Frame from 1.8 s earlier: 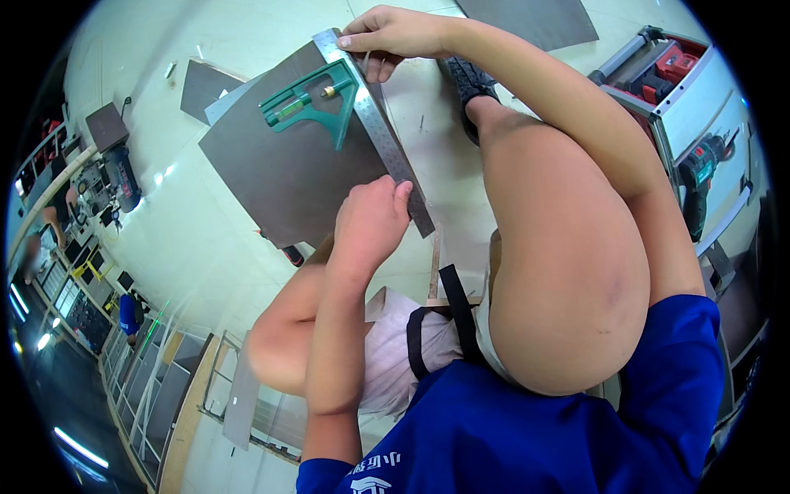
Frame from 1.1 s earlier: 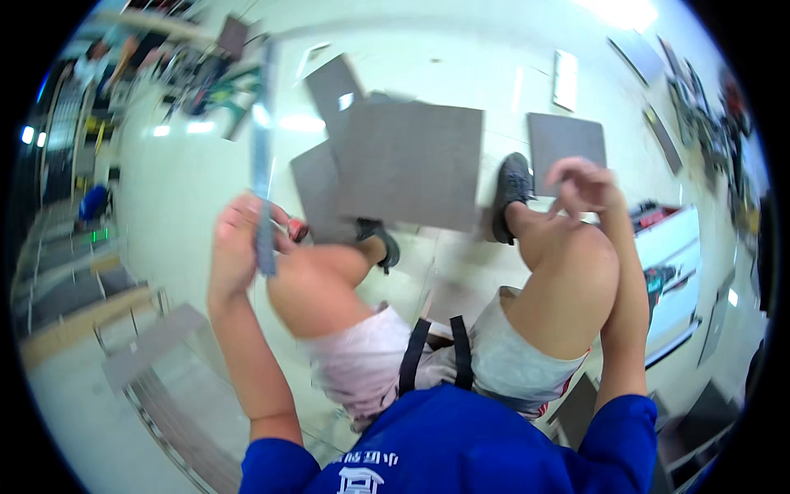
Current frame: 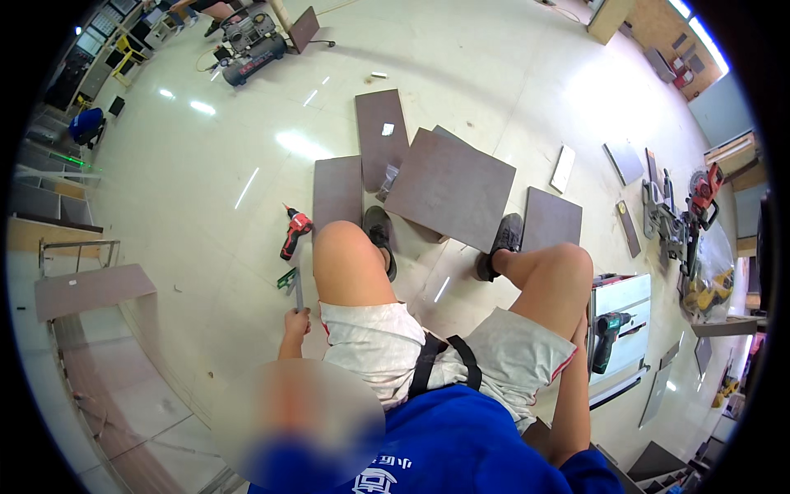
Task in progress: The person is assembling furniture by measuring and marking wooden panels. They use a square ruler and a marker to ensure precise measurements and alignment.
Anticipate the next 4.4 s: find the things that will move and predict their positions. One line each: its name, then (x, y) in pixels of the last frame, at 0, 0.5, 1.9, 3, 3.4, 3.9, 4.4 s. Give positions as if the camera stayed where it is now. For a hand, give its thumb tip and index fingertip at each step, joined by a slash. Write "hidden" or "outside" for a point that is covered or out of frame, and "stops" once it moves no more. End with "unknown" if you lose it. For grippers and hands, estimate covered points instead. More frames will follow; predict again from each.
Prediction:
green combination square with steel ruler: (295, 279) (282, 250) (315, 303) hidden hidden hidden hidden
long brown wooden panel: (337, 195) (337, 195) (344, 220) (301, 149) (225, 17) (321, 134) (349, 173)
left hand: (308, 308)/(306, 313) (314, 277)/(323, 288) (325, 252)/(315, 261) (289, 182)/(282, 186) (223, 83)/(220, 72) (314, 168)/(312, 163) (330, 182)/(342, 184)
right hand: (575, 305)/(565, 298) (602, 295)/(601, 280) (626, 303)/(615, 293) (586, 299)/(585, 285) (587, 298)/(588, 284) (588, 308)/(596, 293) (582, 287)/(600, 270)

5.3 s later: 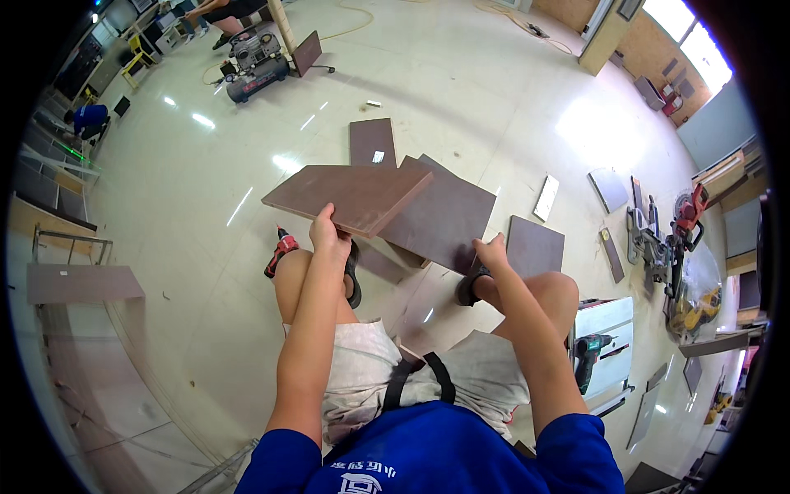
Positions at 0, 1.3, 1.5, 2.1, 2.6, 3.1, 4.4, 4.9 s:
square brown wooden panel: (442, 216) (433, 214) (431, 208) (445, 278) (424, 240) (449, 190) (423, 257) (421, 236)
long brown wooden panel: (349, 195) (363, 203) (344, 205) (333, 197) (323, 197) (332, 195) (332, 219) (334, 199)
grey open wooden box cabinet: (413, 251) (413, 251) (413, 251) (413, 251) (413, 251) (465, 133) (463, 144) (463, 144)
left hand: (328, 204)/(332, 203) (328, 205)/(335, 203) (316, 211)/(323, 206) (300, 208)/(306, 205) (288, 217)/(296, 214) (287, 218)/(298, 215) (328, 255)/(319, 259) (341, 230)/(335, 234)
right hand: (474, 241)/(498, 230) (462, 238)/(469, 251) (456, 229)/(462, 236) (474, 304)/(480, 290) (457, 259)/(459, 245) (465, 211)/(474, 208) (449, 266)/(451, 272) (450, 245)/(456, 255)

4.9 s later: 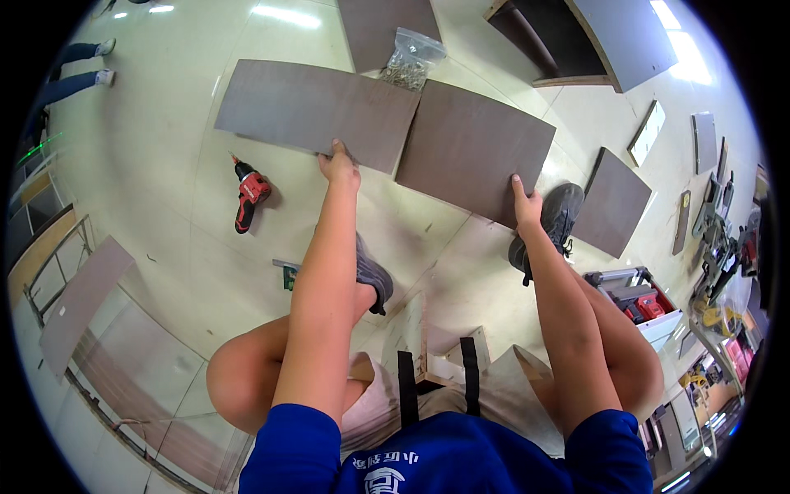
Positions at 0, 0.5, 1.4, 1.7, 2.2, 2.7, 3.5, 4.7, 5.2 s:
green combination square with steel ruler: hidden hidden (314, 271) (311, 261) (223, 290) (78, 342) (163, 381) (383, 390) (496, 193)
long brown wooden panel: (318, 111) (322, 110) (337, 101) stops
left hand: (342, 139)/(335, 141) (353, 140)/(351, 152) (317, 288)/(297, 281) (315, 273)/(304, 270) (255, 283)/(249, 280) (109, 371)/(112, 355) (189, 391)/(196, 390) (314, 428)/(305, 398) (496, 173)/(485, 170)
right hand: (518, 178)/(521, 186) (510, 177)/(521, 192) (533, 218)/(533, 210) (620, 251)/(619, 239) (604, 348)/(605, 336) (620, 405)/(632, 388) (352, 458)/(338, 452) (408, 464)/(401, 459) (624, 231)/(619, 222)

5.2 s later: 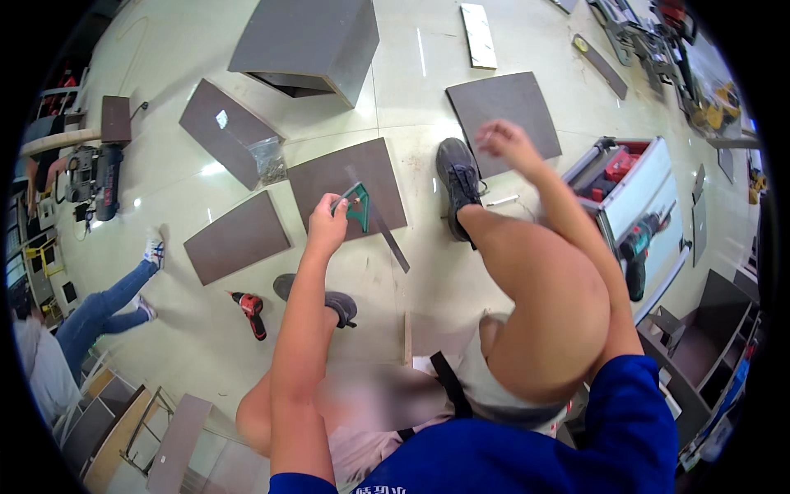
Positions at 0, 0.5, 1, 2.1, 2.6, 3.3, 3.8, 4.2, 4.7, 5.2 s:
green combination square with steel ruler: (367, 207) (382, 170) (386, 169) (386, 169) (386, 170) (382, 171) (381, 171) (354, 222) (343, 215) (295, 155)
left hand: (350, 197)/(347, 199) (365, 159)/(364, 165) (369, 161)/(367, 167) (369, 160)/(364, 166) (368, 161)/(363, 167) (364, 157)/(359, 166) (363, 157)/(359, 166) (335, 213)/(332, 222) (311, 206)/(312, 217) (242, 157)/(264, 160)
right hand: (494, 135)/(486, 133) (454, 175)/(448, 176) (455, 176)/(449, 177) unknown

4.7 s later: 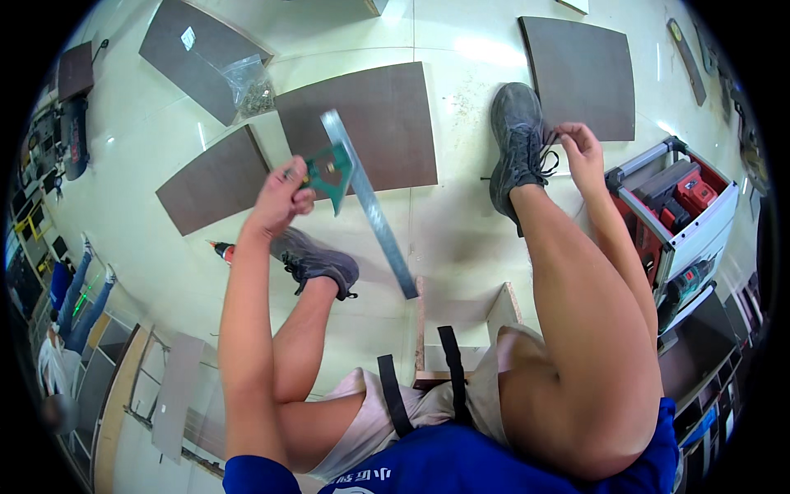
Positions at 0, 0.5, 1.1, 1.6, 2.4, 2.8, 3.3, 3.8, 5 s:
green combination square with steel ruler: (346, 175) (264, 113) (302, 86) (400, 92) (276, 146) (284, 142) (137, 258) (110, 397) (103, 399)
square brown wooden panel: (364, 130) (364, 130) (364, 130) (364, 130) (360, 133) (368, 134) (379, 148) (312, 306) (330, 154)
left hand: (301, 163)/(303, 178) (164, 140)/(209, 128) (212, 90)/(235, 105) (349, 78)/(354, 87) (280, 156)/(282, 156) (290, 147)/(294, 146) (172, 294)/(179, 278) (150, 436)/(149, 406) (143, 436)/(142, 408)
right hand: (562, 132)/(557, 128) (485, 293)/(462, 275) (472, 142)/(459, 130) (442, 171)/(438, 167) (427, 130)/(445, 111) (423, 110)/(435, 110) unknown

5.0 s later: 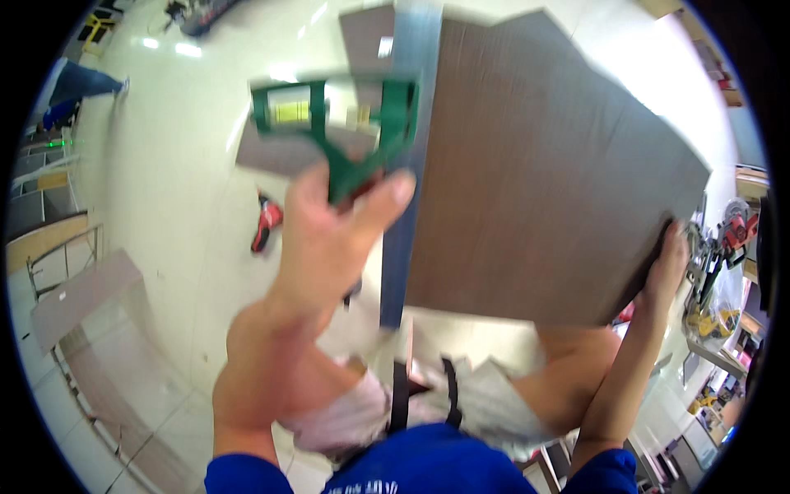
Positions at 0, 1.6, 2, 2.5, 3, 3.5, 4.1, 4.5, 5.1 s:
green combination square with steel ruler: (393, 130) hidden (392, 267) (386, 118) (382, 120) (304, 96) (248, 115) (250, 102) (312, 79)
square brown wooden panel: (543, 179) hidden hidden (544, 190) (547, 186) (531, 195) (451, 219) (439, 204) (445, 216)

